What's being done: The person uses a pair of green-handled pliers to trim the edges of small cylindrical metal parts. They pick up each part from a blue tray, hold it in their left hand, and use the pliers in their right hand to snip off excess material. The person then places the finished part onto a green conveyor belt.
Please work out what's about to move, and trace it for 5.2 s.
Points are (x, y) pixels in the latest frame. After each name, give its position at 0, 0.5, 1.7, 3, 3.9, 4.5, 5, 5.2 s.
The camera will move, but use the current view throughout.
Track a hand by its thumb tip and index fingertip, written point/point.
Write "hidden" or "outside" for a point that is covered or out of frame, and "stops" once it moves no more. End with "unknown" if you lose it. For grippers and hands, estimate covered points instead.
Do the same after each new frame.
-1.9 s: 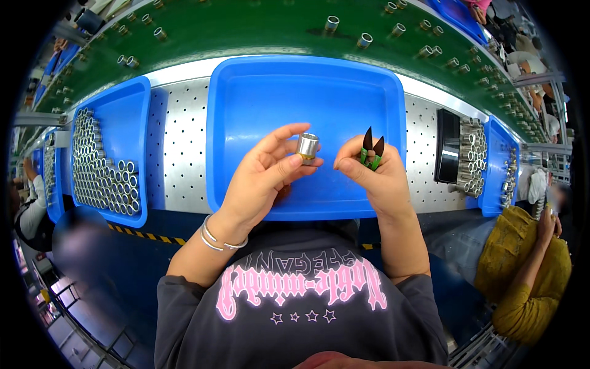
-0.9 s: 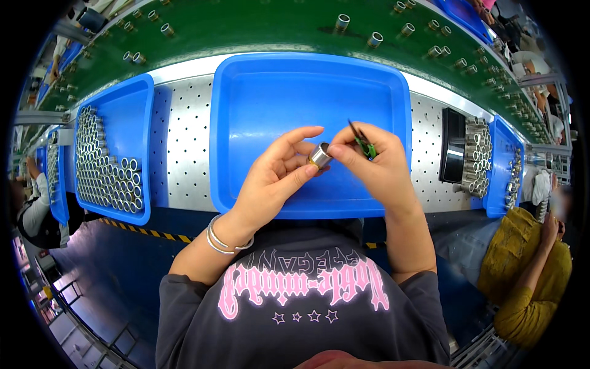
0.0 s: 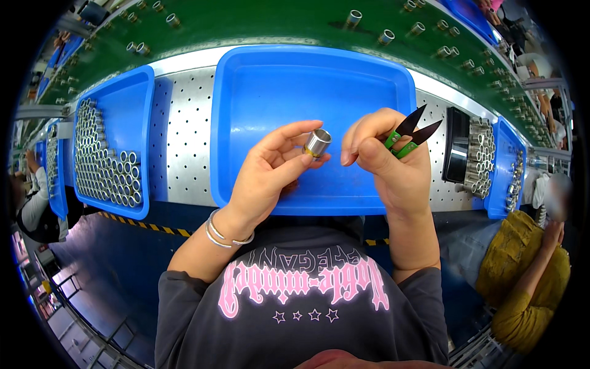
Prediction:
green-handled snips: (407, 135) (414, 93) (475, 147) (343, 151) (335, 155) (359, 152) (349, 164) (350, 167)
silver metal cylinder with yellow band: (317, 143) (329, 155) (315, 143) (307, 133) (305, 133) (310, 138) (307, 140) (309, 145)
left hand: (311, 156)/(315, 123) (321, 169)/(327, 129) (310, 159)/(314, 125) (308, 149)/(301, 115) (306, 148)/(302, 114) (298, 141)/(308, 117) (309, 157)/(311, 120) (310, 159)/(316, 126)
right hand: (364, 147)/(358, 143) (384, 85)/(370, 89) (456, 159)/(434, 157) (333, 152)/(336, 143) (327, 159)/(327, 142) (339, 148)/(338, 138) (338, 161)/(336, 145) (340, 163)/(337, 149)

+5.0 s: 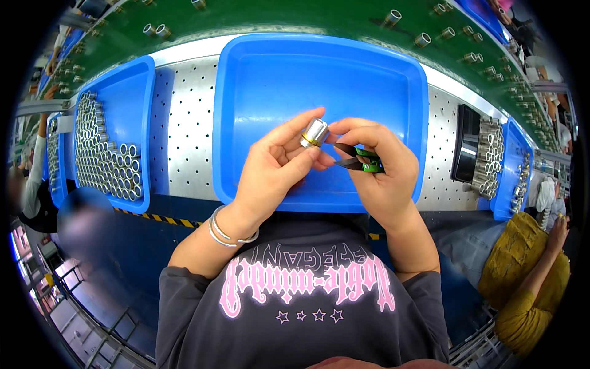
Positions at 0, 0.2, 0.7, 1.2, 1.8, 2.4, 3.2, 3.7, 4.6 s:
green-handled snips: (360, 160) (361, 164) (389, 152) (360, 155) (355, 154) (356, 153) (366, 142) (385, 14) (378, 142)
silver metal cylinder with yellow band: (315, 133) (318, 139) (322, 144) (313, 126) (323, 134) (322, 132) (337, 141) (368, 15) (391, 19)
silver metal cylinder with yellow band: (422, 40) (422, 40) (422, 40) (422, 40) (422, 40) (422, 40) (422, 40) (422, 40) (353, 149)
left hand: (318, 151)/(320, 112) (319, 154)/(326, 118) (320, 156)/(333, 127) (317, 145)/(312, 103) (326, 155)/(320, 106) (325, 157)/(320, 109) (332, 172)/(334, 123) (318, 165)/(327, 144) (338, 162)/(343, 122)
right hand: (348, 156)/(347, 140) (350, 158)/(349, 144) (373, 148)/(372, 131) (345, 161)/(353, 141) (343, 157)/(348, 143) (342, 156)/(347, 145) (347, 144)/(345, 135) (378, 14)/(380, 12) (361, 142)/(357, 135)

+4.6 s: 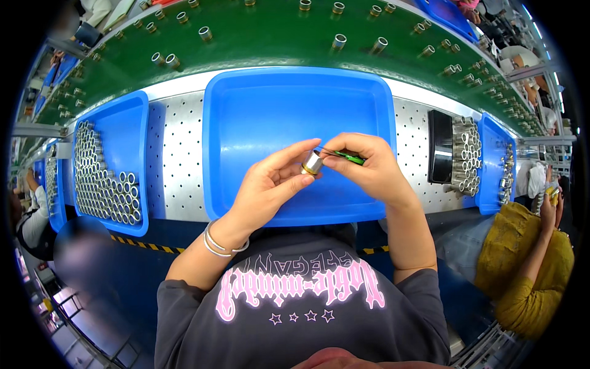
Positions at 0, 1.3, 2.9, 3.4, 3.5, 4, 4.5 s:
green-handled snips: (346, 157) (369, 165) (384, 108) (406, 156) (406, 163) (402, 146) (315, 154)
silver metal cylinder with yellow band: (313, 163) (288, 159) (286, 162) (273, 157) (275, 158) (275, 158) (257, 144)
left hand: (311, 178)/(313, 143) (293, 173)/(290, 133) (298, 178)/(299, 138) (286, 168)/(287, 137) (287, 170)/(288, 139) (291, 172)/(290, 139) (276, 154)/(272, 124)
right hand: (330, 159)/(326, 153) (343, 164)/(338, 145) (365, 108)/(357, 108) (367, 160)/(364, 151) (362, 164)/(361, 154) (362, 147)/(349, 123) (306, 160)/(307, 144)

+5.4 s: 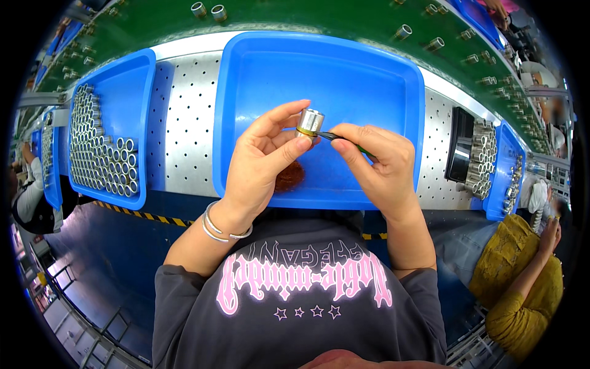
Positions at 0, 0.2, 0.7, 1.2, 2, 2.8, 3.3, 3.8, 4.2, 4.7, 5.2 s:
green-handled snips: (347, 142) (351, 138) (350, 142) (366, 140) (385, 142) (349, 149) (364, 151) (404, 31) (372, 18) (264, 9) (356, 112)
silver metal cylinder with yellow band: (310, 123) (309, 122) (309, 124) (311, 127) (316, 136) (313, 130) (312, 131) (381, 28) (387, 27) (393, 26) (393, 26)
silver metal cylinder with yellow band: (218, 13) (218, 13) (218, 13) (218, 13) (218, 13) (218, 13) (218, 13) (218, 13) (218, 13) (213, 9) (271, 141)
left hand: (309, 141)/(306, 102) (308, 139)/(306, 101) (304, 134)/(305, 102) (311, 139)/(312, 104) (317, 149)/(326, 114) (318, 150)/(315, 106) (317, 153)/(316, 109) (302, 159)/(320, 152) (298, 144)/(310, 130) (272, 142)/(278, 127) (295, 148)/(304, 106)
right hand: (336, 144)/(339, 135) (335, 145)/(339, 132) (337, 144)/(338, 127) (338, 136)/(341, 125) (364, 137)/(367, 118) (339, 153)/(342, 139) (344, 151)/(346, 140) (390, 29)/(389, 28) (355, 10)/(353, 8) (260, 13)/(257, 7) (323, 127)/(318, 120)

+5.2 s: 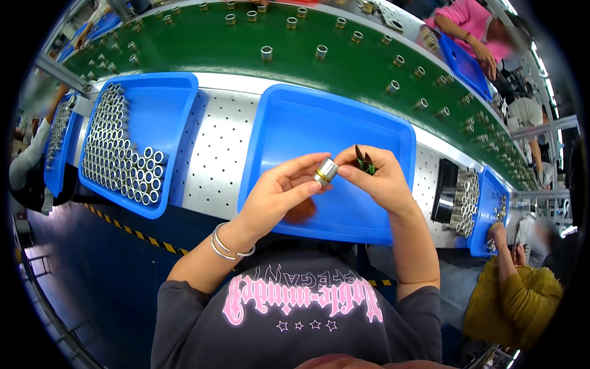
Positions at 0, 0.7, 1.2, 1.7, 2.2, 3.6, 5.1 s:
green-handled snips: (364, 161) (403, 190) (386, 198) (397, 191) (373, 202) (494, 160) (296, 57)
silver metal cylinder with yellow band: (325, 171) (351, 184) (348, 183) (348, 179) (345, 181) (495, 165) (479, 211)
silver metal cylinder with yellow band: (266, 54) (266, 54) (266, 54) (266, 54) (266, 54) (266, 54) (291, 60)
left hand: (317, 185)/(325, 154) (338, 200)/(337, 166) (338, 199)/(336, 168) (337, 188)/(336, 162) (337, 197)/(336, 165) (315, 200)/(324, 184) (235, 158)/(238, 147)
right hand: (339, 171)/(335, 166) (369, 193)/(371, 190) (355, 198)/(360, 193) (368, 193)/(368, 190) (345, 199)/(348, 185) (491, 163)/(494, 162) (296, 60)/(297, 55)

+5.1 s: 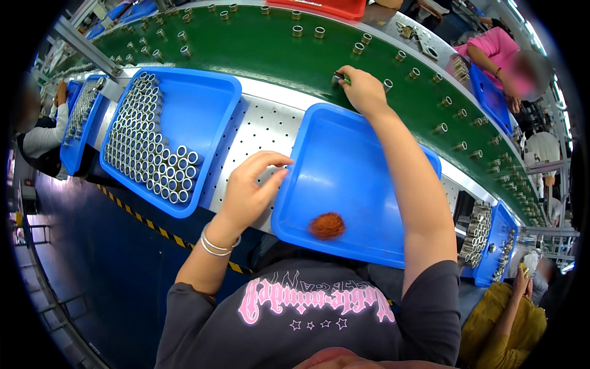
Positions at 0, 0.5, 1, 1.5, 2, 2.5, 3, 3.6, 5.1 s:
green-handled snips: (343, 77) (380, 168) (387, 211) (421, 211) (420, 213) (390, 229) (381, 240) (387, 245) (438, 161)
silver metal cylinder with yellow band: (336, 79) (340, 175) (356, 198) (360, 193) (362, 193) (367, 207) (368, 203) (366, 203) (369, 215)
left hand: (281, 173)/(285, 162) (327, 182)/(336, 161) (355, 206)/(362, 175) (358, 201)/(361, 178) (360, 200)/(362, 177) (362, 219)/(368, 186) (363, 213)/(369, 190) (363, 212)/(367, 189) (363, 225)/(371, 191)
right hand: (343, 80)/(343, 75) (356, 174)/(350, 168) (364, 202)/(366, 194) (395, 207)/(391, 202) (391, 209)/(398, 186) (379, 213)/(380, 206) (375, 222)/(373, 213) (376, 226)/(377, 216) (423, 156)/(415, 158)

